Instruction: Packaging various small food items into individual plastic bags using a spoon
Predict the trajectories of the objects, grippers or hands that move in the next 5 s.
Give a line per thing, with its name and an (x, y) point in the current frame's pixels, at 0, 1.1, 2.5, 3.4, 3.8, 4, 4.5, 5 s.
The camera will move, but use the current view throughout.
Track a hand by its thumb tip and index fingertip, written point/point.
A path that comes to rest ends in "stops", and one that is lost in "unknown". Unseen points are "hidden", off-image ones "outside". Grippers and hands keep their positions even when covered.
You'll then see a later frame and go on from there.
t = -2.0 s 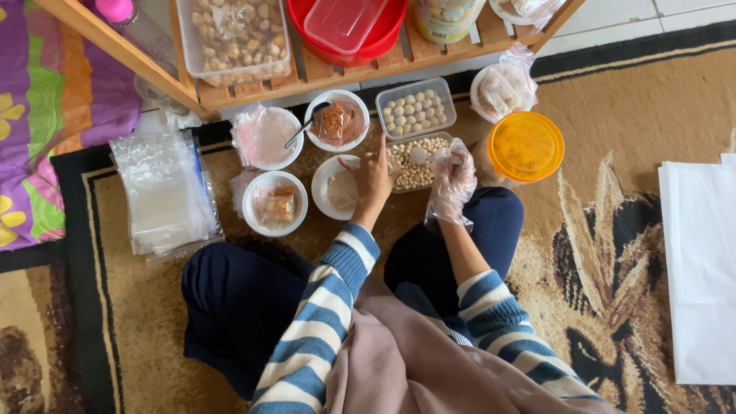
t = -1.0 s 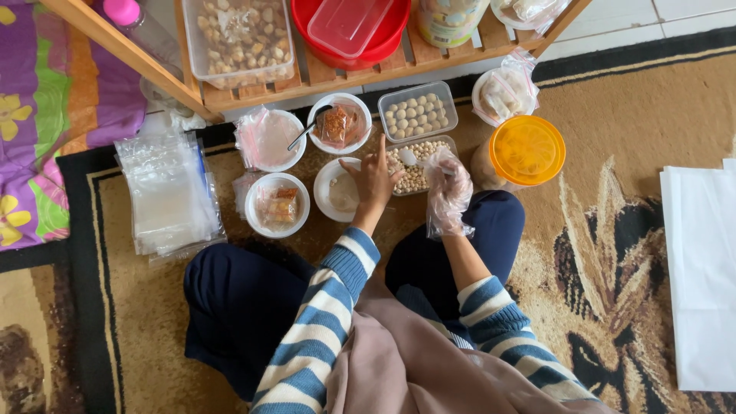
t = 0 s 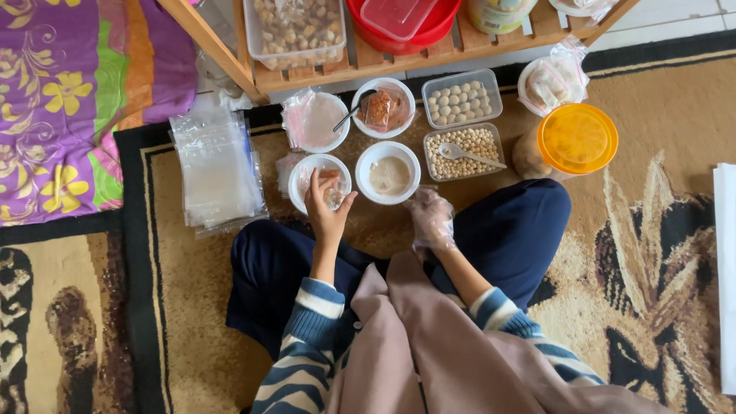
small clear plastic bag: (333, 195) (337, 195) (329, 195) (331, 196) (331, 195) (331, 196) (332, 196) (349, 198)
left hand: (359, 193)/(316, 169) (361, 194)/(319, 170) (353, 194)/(310, 171) (352, 194)/(311, 171) (354, 194)/(312, 170) (353, 194)/(312, 170) (354, 194)/(313, 171) (373, 195)/(335, 167)
right hand: (406, 201)/(410, 195) (403, 202)/(408, 207) (371, 180)/(382, 160) (381, 176)/(378, 163) (378, 174)/(376, 162) (378, 173)/(376, 161) (382, 168)/(386, 162) (473, 149)/(474, 145)

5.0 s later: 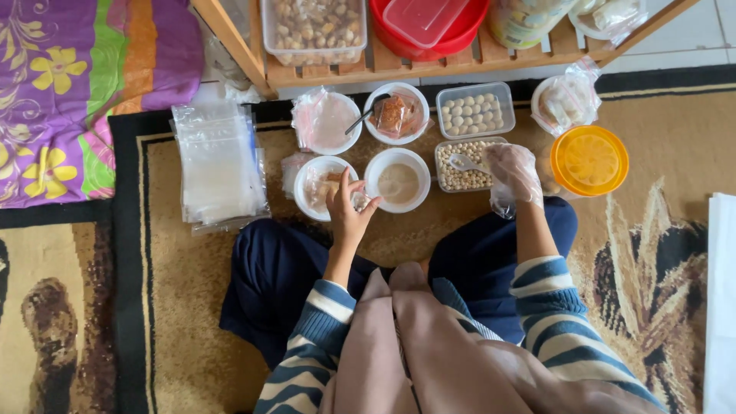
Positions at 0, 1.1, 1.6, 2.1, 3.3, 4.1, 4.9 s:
white plastic spoon: (475, 167) (497, 163) (501, 165) (498, 163) (484, 156) (491, 160) (475, 164)
small clear plastic bag: (359, 200) (422, 197) (444, 169) (469, 155) (439, 149) (438, 159) (436, 160)
left hand: (383, 199)/(347, 168) (443, 204)/(415, 164) (460, 182)/(441, 141) (473, 170)/(466, 142) (444, 140)/(435, 121) (444, 150)/(438, 132) (441, 150)/(435, 134)
right hand: (484, 158)/(484, 154) (507, 171)/(505, 172) (511, 169)/(510, 171) (513, 177)/(511, 176) (512, 147)/(513, 152) (515, 156)/(517, 162) (500, 153)/(500, 154)

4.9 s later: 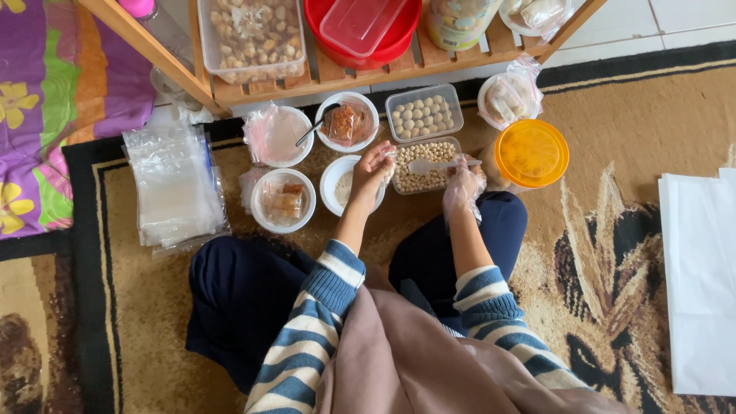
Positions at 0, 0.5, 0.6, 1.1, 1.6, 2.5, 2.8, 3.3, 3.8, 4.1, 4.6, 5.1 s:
white plastic spoon: (435, 166) (430, 156) (429, 151) (436, 160) (447, 159) (437, 165) (443, 164) (445, 162) stops
small clear plastic bag: (389, 164) (386, 165) (385, 164) (391, 163) (400, 162) (398, 159) (397, 160) (404, 160) stops
left hand: (392, 155)/(387, 139) (388, 157)/(383, 142) (389, 158)/(383, 141) (406, 166)/(392, 145) (412, 171)/(402, 149) (411, 167)/(396, 141) (409, 167)/(394, 141) (410, 171)/(398, 144) (410, 171)/(398, 147) stops
right hand: (457, 153)/(458, 154) (456, 150)/(458, 152) (453, 146)/(455, 149) (453, 154)/(453, 152) (472, 153)/(474, 155) (459, 157)/(462, 157) (461, 158)/(465, 156) (463, 157)/(471, 159) (461, 155)/(471, 161) (470, 155)/(477, 160) (462, 159)/(476, 156) (464, 159)/(477, 153)

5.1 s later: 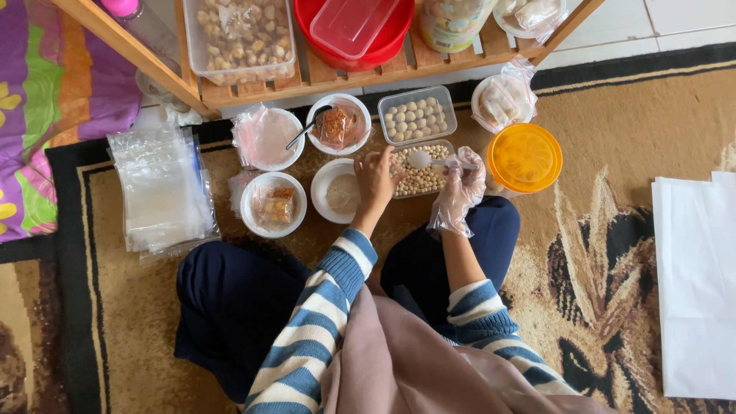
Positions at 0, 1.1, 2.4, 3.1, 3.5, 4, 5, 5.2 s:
white plastic spoon: (436, 161) (432, 163) (429, 160) (420, 167) (430, 171) (425, 164) (415, 63) (417, 68)
small clear plastic bag: (397, 164) (392, 166) (370, 159) (293, 218) stops
clear rectangular plastic lid: (352, 21) (352, 21) (352, 21) (352, 21) (352, 21) (352, 21) (362, 15) (367, 20)
left hand: (404, 177)/(391, 147) (400, 175)/(386, 148) (368, 157)/(360, 135) (286, 218)/(279, 194) (290, 222)/(284, 197) (289, 221)/(284, 197) (296, 220)/(288, 193) (295, 218)/(288, 193)
right hand: (454, 161)/(466, 155) (447, 158)/(446, 162) (453, 158)/(455, 165) (442, 162)/(438, 164) (452, 166)/(448, 167) (446, 164)/(445, 159) (365, 65)/(362, 64) (363, 76)/(359, 66)

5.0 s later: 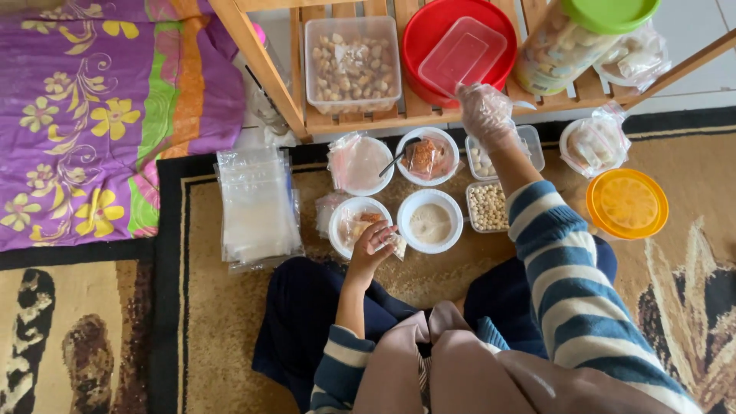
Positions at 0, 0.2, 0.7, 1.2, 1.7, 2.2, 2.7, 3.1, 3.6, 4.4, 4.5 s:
white plastic spoon: (517, 105) (515, 109) (565, 187) (558, 202) (600, 196) (565, 206) (539, 208) (519, 208) (528, 213) (544, 220) (545, 218)
clear rectangular plastic lid: (462, 58) (463, 62) (535, 156) (531, 169) (529, 168) (526, 201) (515, 202) (508, 203) (506, 195) stops
right hand: (466, 103)/(462, 102) (459, 113)/(455, 104) (511, 187)/(502, 179) (507, 194)/(504, 192) (578, 177)/(570, 179) (516, 205)/(516, 207) (490, 220)/(496, 219) (488, 194)/(481, 195) (480, 217)/(484, 216) (487, 228)/(497, 221) (501, 228)/(506, 226)

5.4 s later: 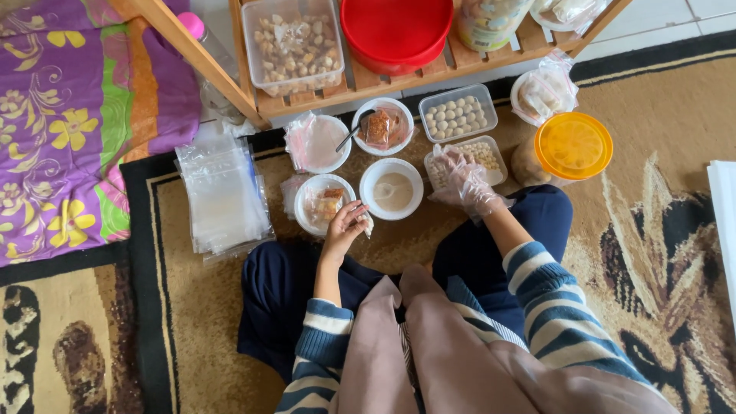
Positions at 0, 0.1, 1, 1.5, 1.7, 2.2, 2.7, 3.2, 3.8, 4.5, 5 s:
white plastic spoon: (485, 176) (489, 177) (474, 191) stops
small clear plastic bag: (366, 223) (366, 223) (391, 210) (401, 223) (407, 225) (412, 233) (401, 224) (409, 227) (414, 227) (412, 234) (411, 234)
clear rectangular plastic lid: (466, 164) (466, 165) (462, 185) stops
left hand: (370, 221)/(361, 200) (370, 222)/(361, 200) (392, 212)/(386, 186) (388, 225)/(384, 215) (388, 228)/(387, 220) (398, 231)/(396, 226) (385, 225)/(383, 219) (392, 229)/(393, 224) (400, 230)/(399, 228) (396, 232)/(395, 229) (402, 234)/(399, 230)
right hand: (433, 201)/(436, 158) (436, 197)/(442, 149) (404, 198)/(395, 190) (402, 230)/(405, 209) (398, 235)/(405, 219) (400, 232)/(410, 227) (398, 234)/(409, 206) (394, 240)/(399, 224) (406, 227)/(407, 218) (399, 242)/(397, 232) (403, 236)/(405, 234)

